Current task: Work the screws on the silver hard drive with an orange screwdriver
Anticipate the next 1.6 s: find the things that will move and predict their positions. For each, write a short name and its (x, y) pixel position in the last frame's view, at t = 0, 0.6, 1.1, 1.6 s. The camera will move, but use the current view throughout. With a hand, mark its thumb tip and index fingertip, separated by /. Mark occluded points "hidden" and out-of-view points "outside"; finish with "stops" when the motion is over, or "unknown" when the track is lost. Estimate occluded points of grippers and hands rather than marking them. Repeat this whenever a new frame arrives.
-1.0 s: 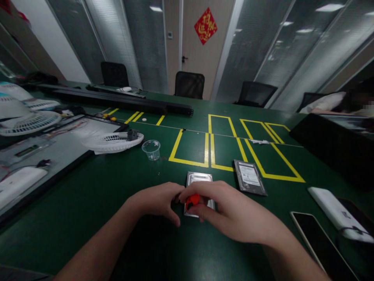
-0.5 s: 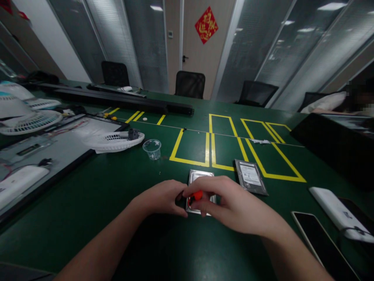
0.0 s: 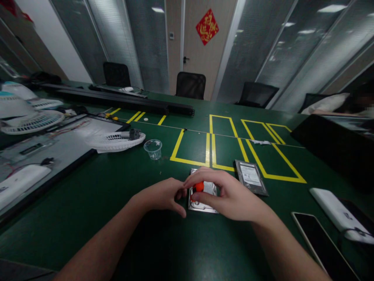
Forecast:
left hand: (186, 217)/(185, 201) (186, 195)/(188, 195) (185, 200)/(189, 197) (191, 199)/(188, 197)
right hand: (191, 197)/(182, 191) (193, 180)/(184, 192) (190, 179)/(186, 200) (193, 178)/(191, 190)

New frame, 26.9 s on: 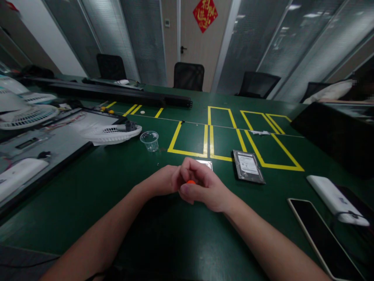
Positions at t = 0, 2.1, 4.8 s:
right hand: (177, 189)/(187, 183) (184, 179)/(182, 189) (188, 177)/(186, 186)

